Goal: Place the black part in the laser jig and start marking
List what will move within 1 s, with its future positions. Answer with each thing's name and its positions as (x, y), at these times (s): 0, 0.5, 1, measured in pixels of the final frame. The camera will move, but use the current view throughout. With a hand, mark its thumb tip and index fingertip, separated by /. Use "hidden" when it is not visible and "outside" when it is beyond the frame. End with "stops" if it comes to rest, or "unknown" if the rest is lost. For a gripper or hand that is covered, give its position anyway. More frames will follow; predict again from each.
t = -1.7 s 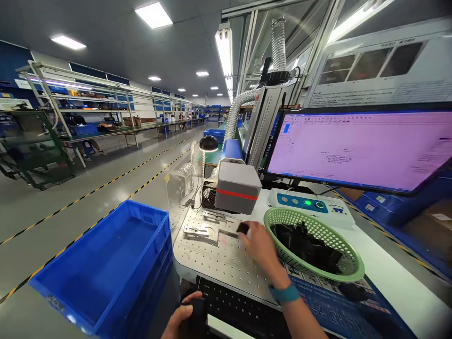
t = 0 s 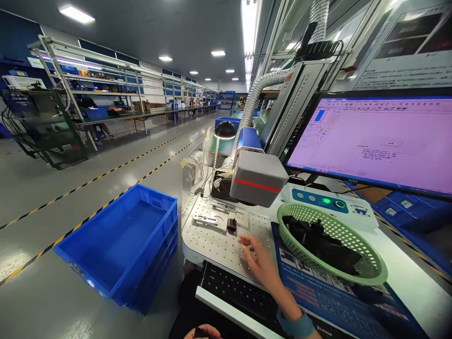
right hand: (245, 249)/(239, 239) (247, 257)/(242, 248) (243, 238)/(239, 231)

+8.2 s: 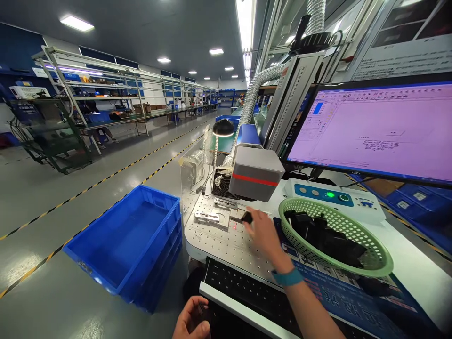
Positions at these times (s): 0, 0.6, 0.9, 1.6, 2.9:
small black plastic part: (246, 218) (223, 306) (239, 232) (233, 222) (233, 221)
left hand: (207, 325)/(208, 304) (227, 311)/(219, 286) (232, 322)/(224, 286) (222, 324)/(223, 307) (223, 325)/(224, 307)
right hand: (248, 220)/(247, 208) (223, 314)/(220, 288) (238, 236)/(237, 226) (242, 237)/(238, 220) (257, 269)/(256, 262)

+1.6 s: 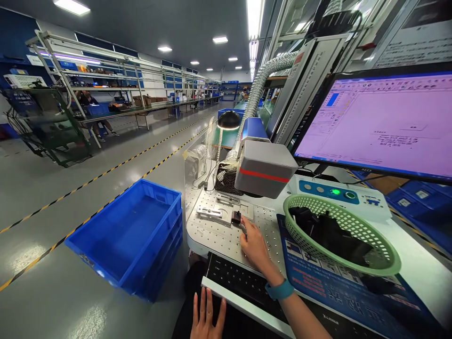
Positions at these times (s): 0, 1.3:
right hand: (245, 234)/(241, 216) (260, 265)/(260, 258)

